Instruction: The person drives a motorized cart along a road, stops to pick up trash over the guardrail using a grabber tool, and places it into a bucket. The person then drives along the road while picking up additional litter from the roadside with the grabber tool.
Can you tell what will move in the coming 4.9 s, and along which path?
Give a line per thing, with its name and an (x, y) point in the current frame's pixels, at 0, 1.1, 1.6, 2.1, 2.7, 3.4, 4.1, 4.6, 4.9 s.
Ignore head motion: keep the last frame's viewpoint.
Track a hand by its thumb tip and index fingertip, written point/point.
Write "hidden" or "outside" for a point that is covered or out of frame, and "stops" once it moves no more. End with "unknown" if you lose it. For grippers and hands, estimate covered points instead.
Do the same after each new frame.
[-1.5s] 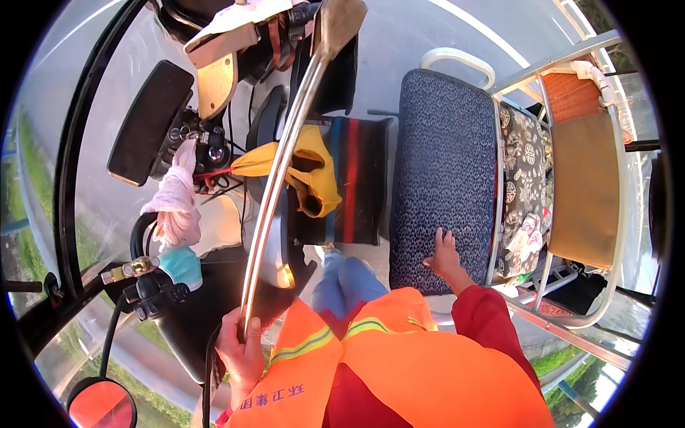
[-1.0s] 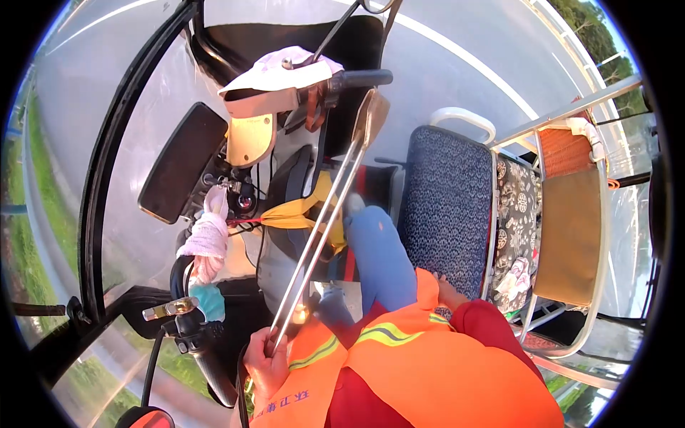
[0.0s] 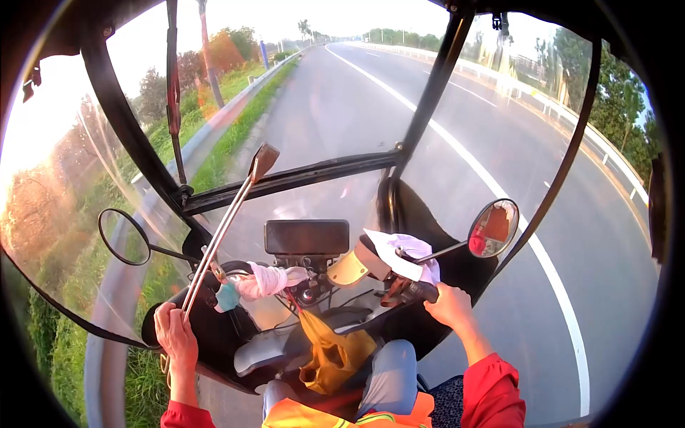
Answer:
long metal grabber tongs: (209, 257) (188, 259) hidden hidden (188, 253) (193, 244) (192, 234) (185, 225) (186, 236)
left hand: (184, 316)/(180, 316) (177, 308)/(171, 302) unknown

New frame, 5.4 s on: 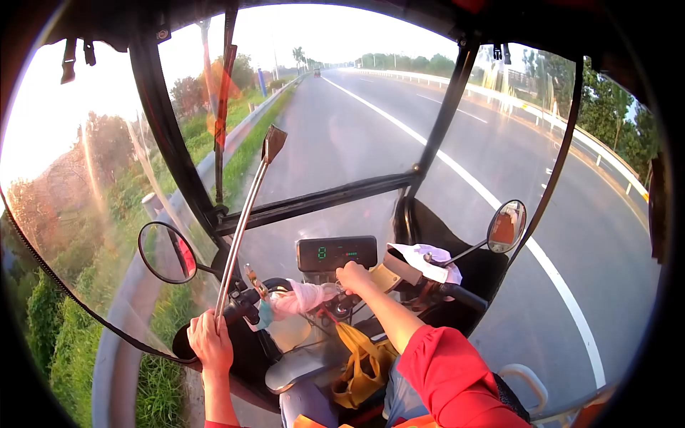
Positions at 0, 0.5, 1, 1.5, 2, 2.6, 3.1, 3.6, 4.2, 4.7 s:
long metal grabber tongs: (231, 262) (232, 260) (233, 262) (230, 254) (229, 257) (225, 263) (227, 273) (223, 279) (218, 270) (218, 275)
left hand: (221, 319)/(216, 318) (220, 319)/(216, 319) (220, 320)/(216, 319) (220, 320)/(215, 316) (220, 322)/(216, 319) (220, 325)/(217, 321) (221, 328)/(218, 324) (221, 332)/(218, 328) (220, 330)/(216, 321) (225, 335)/(221, 331)
right hand: (338, 269)/(347, 278) (455, 309)/(466, 291) (448, 299)/(459, 289) (450, 300)/(460, 291) (452, 297)/(459, 290) (451, 297)/(459, 290) (452, 293)/(460, 285) stops

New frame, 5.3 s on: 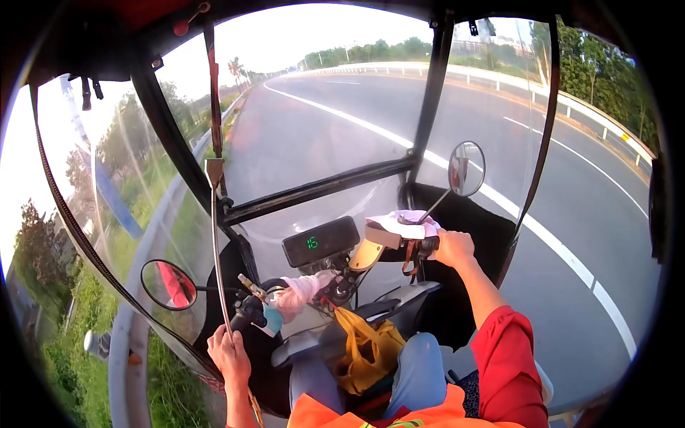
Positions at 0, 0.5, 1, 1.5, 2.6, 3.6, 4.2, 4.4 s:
long metal grabber tongs: (219, 284) (224, 282) (222, 279) (223, 292) (217, 298) (213, 297) (214, 283) (220, 274)
motorized three-wheel cart with canopy: (348, 321) (347, 321) (355, 318) (366, 309) (375, 309) (387, 311) stops
left hand: (236, 334)/(235, 335) (236, 335)/(233, 337) (234, 335)/(231, 339) (230, 340)/(226, 341) (223, 335)/(218, 338) (217, 332)/(211, 333) (217, 318)/(214, 320) (221, 312)/(218, 314)
right hand: (438, 249)/(443, 241) (438, 251)/(443, 242) (439, 252)/(442, 244) (438, 251)/(442, 239) (447, 243)/(448, 231) (456, 248)/(452, 222) (448, 285)/(441, 243) (438, 288)/(437, 246)

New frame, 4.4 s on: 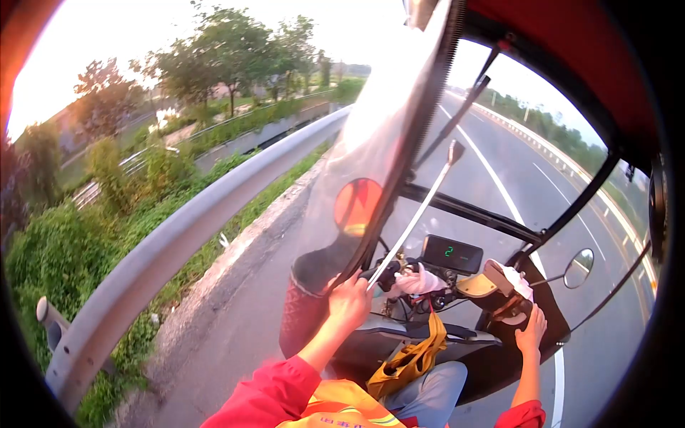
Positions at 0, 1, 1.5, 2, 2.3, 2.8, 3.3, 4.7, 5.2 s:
long metal grabber tongs: (396, 248) (277, 310) (236, 361) (233, 303) (216, 266) (205, 235) (219, 235) (123, 221) (175, 192)
left hand: (372, 287)/(363, 286) (295, 313)/(307, 333) (223, 343)/(229, 351) (231, 296)/(238, 300) (226, 266)/(232, 271) (216, 238)/(219, 241) (222, 236)/(225, 241) (122, 215)/(128, 217) (112, 261)/(113, 265)
right hand: (518, 333)/(537, 305) (382, 391)/(388, 374) (452, 279)/(460, 275) (441, 275)/(445, 275) (393, 265)/(398, 262) (374, 270)/(381, 268) (390, 331)/(399, 332) (156, 236)/(160, 234) (180, 191)/(186, 191)

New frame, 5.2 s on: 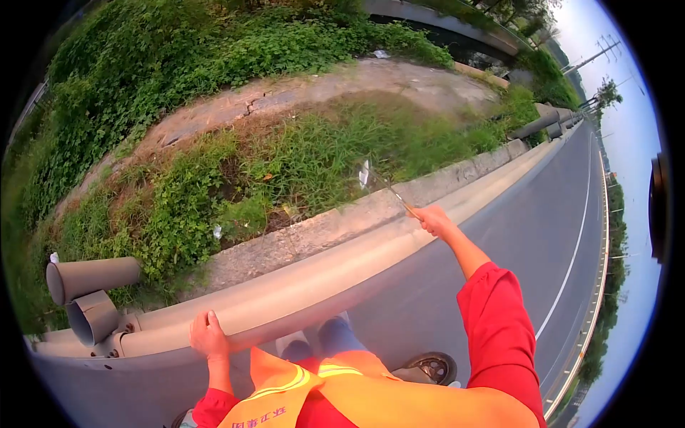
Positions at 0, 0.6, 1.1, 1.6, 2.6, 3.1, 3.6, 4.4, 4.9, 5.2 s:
long metal grabber tongs: (396, 195) (368, 185) (257, 212) (229, 246) (146, 377) outside (140, 372) (283, 225) (282, 221) (294, 216)
white sheet of paper: (364, 174) (360, 170) (213, 189) (208, 222) (65, 351) outside outside hidden hidden hidden
left hand: (211, 314)/(211, 319) (208, 315)/(210, 319) (206, 318)/(205, 321) (204, 321)/(204, 325) (213, 395)/(215, 392) outside outside (145, 332)/(151, 341) stops
right hand: (408, 212)/(419, 224) (380, 198)/(385, 203) (305, 224)/(310, 226) (245, 249)/(256, 254) outside/(255, 419) outside outside (297, 241)/(316, 238) (303, 240)/(310, 238) (335, 236)/(345, 242)

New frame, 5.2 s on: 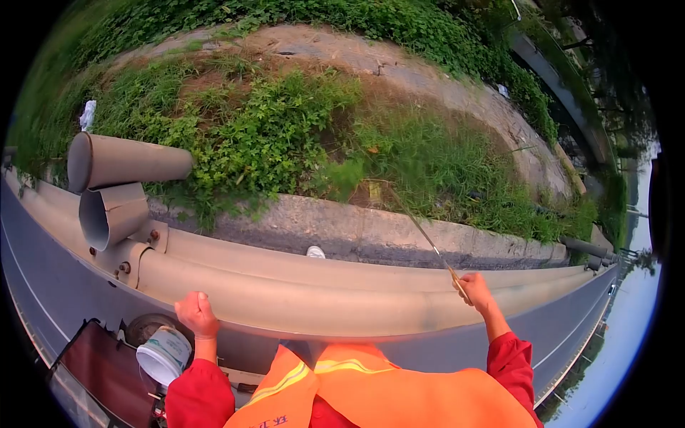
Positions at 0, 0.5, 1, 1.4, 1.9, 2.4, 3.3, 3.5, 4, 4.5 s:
long metal grabber tongs: (426, 238) (354, 213) (343, 206) (322, 211) (348, 198) (339, 199) (460, 227) (418, 232) (388, 221) (436, 220)
small yellow wrapper: (375, 192) (375, 192) (375, 192) (375, 192) (375, 192) (375, 192) (375, 192) (375, 192) (374, 190) (393, 155)
right hand: (453, 281)/(457, 290) (377, 232)/(386, 240) (349, 220)/(367, 229) (369, 241)/(379, 252) (357, 200)/(374, 198) (344, 201)/(357, 194) (471, 270)/(478, 279) (428, 261)/(439, 271) (391, 248)/(402, 253) (456, 276)/(460, 284)

